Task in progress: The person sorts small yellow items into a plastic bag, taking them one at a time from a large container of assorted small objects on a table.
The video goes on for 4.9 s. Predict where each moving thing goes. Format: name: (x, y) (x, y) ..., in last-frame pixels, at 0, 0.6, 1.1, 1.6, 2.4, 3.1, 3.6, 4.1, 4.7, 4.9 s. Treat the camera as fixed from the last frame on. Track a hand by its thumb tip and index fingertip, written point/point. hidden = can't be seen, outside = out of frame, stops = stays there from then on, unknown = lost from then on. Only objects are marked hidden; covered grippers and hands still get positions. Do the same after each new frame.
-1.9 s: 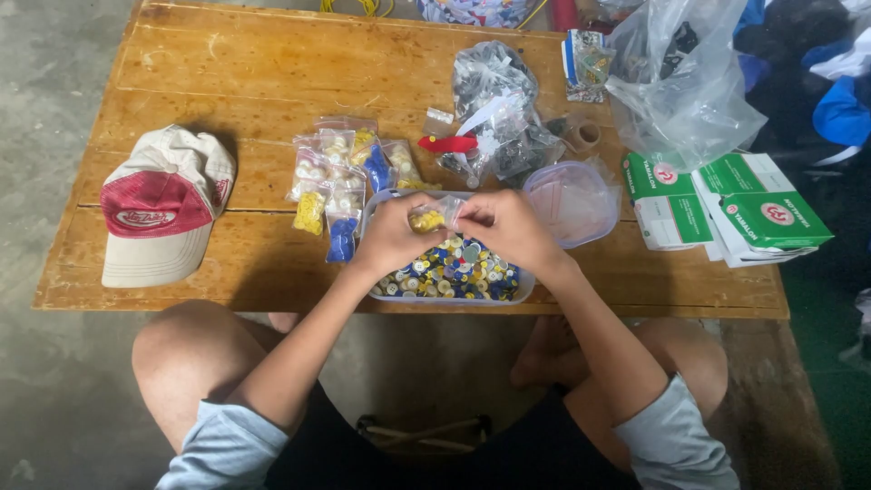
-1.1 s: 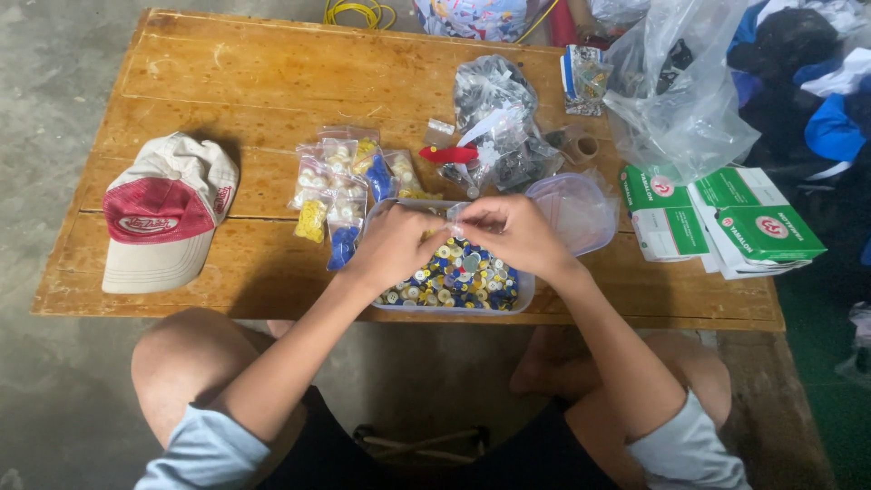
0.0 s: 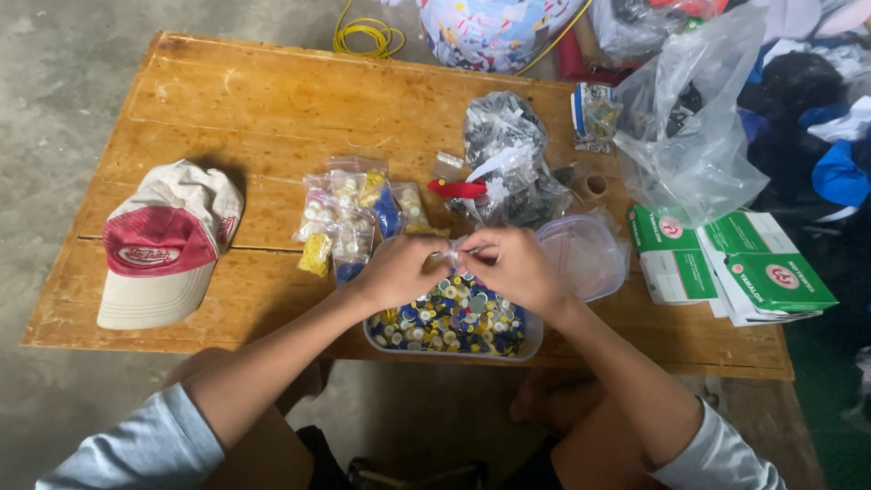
small clear zip bag with yellow pieces: (450, 255) (449, 251) (450, 266) (436, 252) (437, 243) (431, 244) (431, 239) (427, 250) (428, 251) (422, 241)
left hand: (458, 269)/(456, 261) (454, 261)/(455, 262) (467, 276)/(459, 254) (438, 270)/(439, 263) (444, 248)/(440, 265) (429, 257)/(430, 248) (448, 252)/(432, 231) (427, 276)/(419, 258) (425, 276)/(417, 265) (425, 265)/(417, 256)
right hand: (455, 260)/(451, 249) (462, 257)/(460, 255) (462, 252)/(457, 250) (478, 279)/(474, 268) (461, 281)/(461, 272) (453, 286)/(449, 282) (448, 283)/(445, 282) (443, 274)/(438, 266) (449, 276)/(444, 269) (453, 264)/(451, 257)

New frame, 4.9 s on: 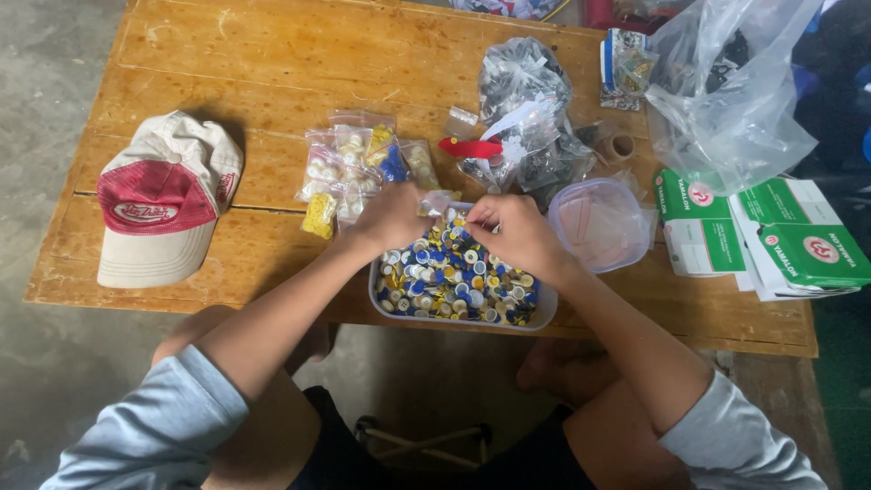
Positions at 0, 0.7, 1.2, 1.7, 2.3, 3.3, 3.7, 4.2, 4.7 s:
small clear zip bag with yellow pieces: (435, 203) (434, 196) (431, 183) (430, 180) (435, 227) (441, 233) (438, 221) (435, 190) (434, 174)
small yellow plastic piece: hidden hidden hidden hidden hidden hidden hidden (456, 210) (465, 189)
left hand: (439, 228)/(430, 219) (439, 218)/(436, 217) (450, 207)/(455, 200) (453, 206)/(454, 201) (424, 247)/(430, 232) (434, 246)/(434, 232) (442, 252)/(433, 227) (455, 218)/(452, 206) (463, 200)/(460, 190)
right hand: (470, 229)/(467, 220) (458, 225)/(448, 212) (468, 212)/(459, 200) (464, 217)/(456, 203) (459, 240)/(457, 245) (464, 243)/(461, 238) (461, 245)/(458, 240) (460, 219)/(457, 211) (474, 198)/(468, 188)

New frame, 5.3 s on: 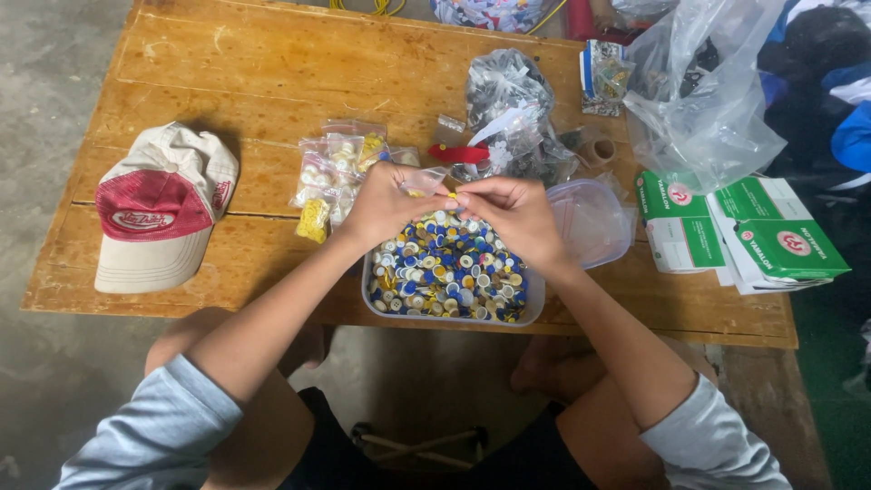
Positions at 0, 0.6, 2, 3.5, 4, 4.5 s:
small clear zip bag with yellow pieces: (423, 182) (425, 183) (436, 211) (422, 208) (411, 194) (430, 213)
small yellow plastic piece: (452, 196) (456, 186) (472, 204) hidden hidden hidden
left hand: (456, 204)/(451, 188) (452, 199)/(454, 184) (462, 235)/(442, 222) (433, 227)/(429, 216) (428, 209)/(419, 203) (451, 221)/(432, 229)
right hand: (461, 199)/(457, 185) (460, 193)/(458, 182) (453, 211)/(450, 197) (433, 279)/(424, 268) (407, 279)/(398, 274) (388, 280)/(385, 280)

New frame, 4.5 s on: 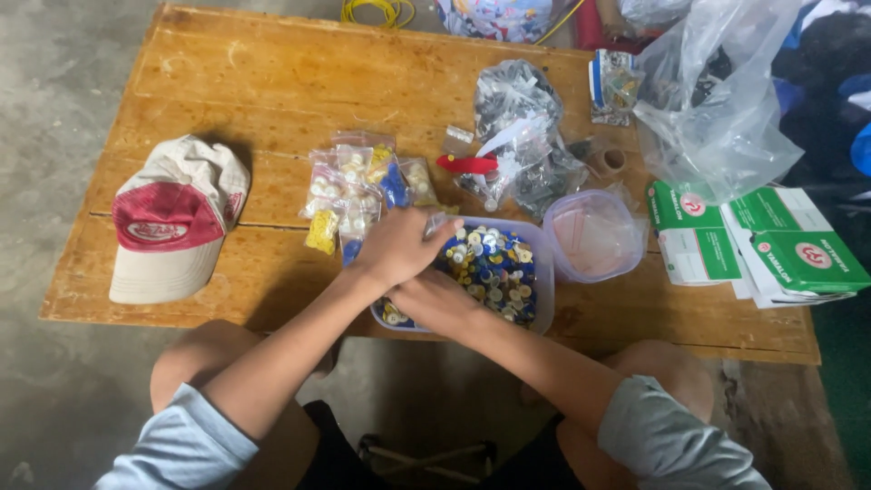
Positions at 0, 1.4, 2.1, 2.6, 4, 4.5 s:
left hand: (459, 233)/(440, 240) (461, 228)/(447, 239) (468, 222)/(472, 220) (472, 240)/(480, 231) (453, 229)/(462, 227) (458, 243)/(465, 234)
right hand: (397, 291)/(393, 291) (394, 298)/(391, 292) (466, 231)/(455, 227) (476, 234)/(468, 231) (475, 217)/(459, 220) (475, 219)/(459, 222)

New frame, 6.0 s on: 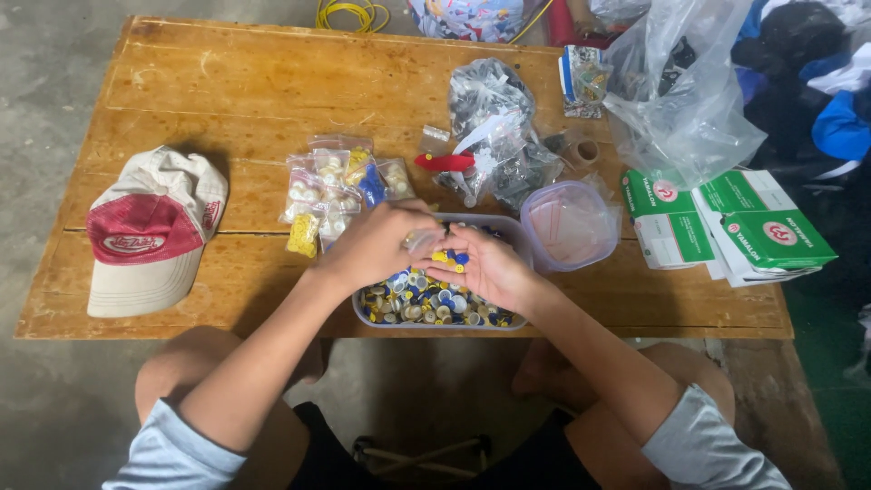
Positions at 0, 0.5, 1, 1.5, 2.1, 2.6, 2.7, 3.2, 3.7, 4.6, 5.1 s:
small clear zip bag with yellow pieces: (422, 242) (432, 258) (429, 243) (409, 228) (427, 259) (421, 244) (434, 256) (446, 265) (418, 232) (432, 238) (442, 246)
handful of yellow and blue buttons: (450, 259) (453, 266) (447, 258) (446, 259) (446, 268) (446, 265) (455, 270) (455, 276) (457, 261) (462, 233) (464, 233)
left hand: (416, 248)/(444, 242) (423, 261)/(448, 259) (438, 250)/(455, 239) (404, 238)/(425, 228) (407, 256)/(457, 255) (417, 256)/(442, 245) (440, 266)/(452, 253) (452, 280)/(458, 258) (428, 246)/(426, 238) (458, 251)/(429, 249) (435, 253)/(451, 237)
right hand: (447, 220)/(427, 239) (448, 228)/(420, 242) (450, 222)/(422, 240) (451, 222)/(418, 244) (443, 221)/(413, 247) (451, 219)/(420, 245) (454, 219)/(422, 243) (456, 217)/(424, 237) (449, 251)/(446, 267) (464, 241)/(442, 217) (471, 202)/(437, 223)

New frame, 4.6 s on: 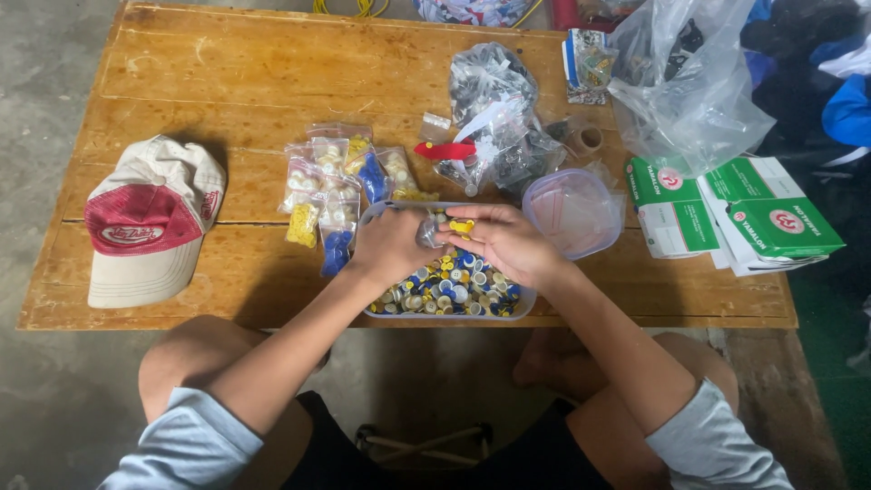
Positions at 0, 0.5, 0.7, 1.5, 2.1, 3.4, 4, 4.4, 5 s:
small clear zip bag with yellow pieces: (431, 231) (441, 239) (441, 241) (424, 224) (437, 246) (441, 226) (419, 208) (423, 220) (427, 226)
left hand: (458, 244)/(428, 242) (434, 246)/(451, 230) (432, 249)/(448, 233) (446, 240)/(428, 234) (442, 259)/(430, 246) (465, 237)/(458, 227) (434, 219)/(425, 213) (447, 232)/(430, 224) (438, 245)/(430, 230)
right hand: (464, 234)/(441, 210) (470, 194)/(436, 215) (467, 192)/(433, 216) (475, 228)/(458, 206) (461, 247)/(443, 215) (449, 228)/(441, 204) (445, 277)/(441, 270) (443, 270)/(446, 258) (442, 258)/(436, 254)

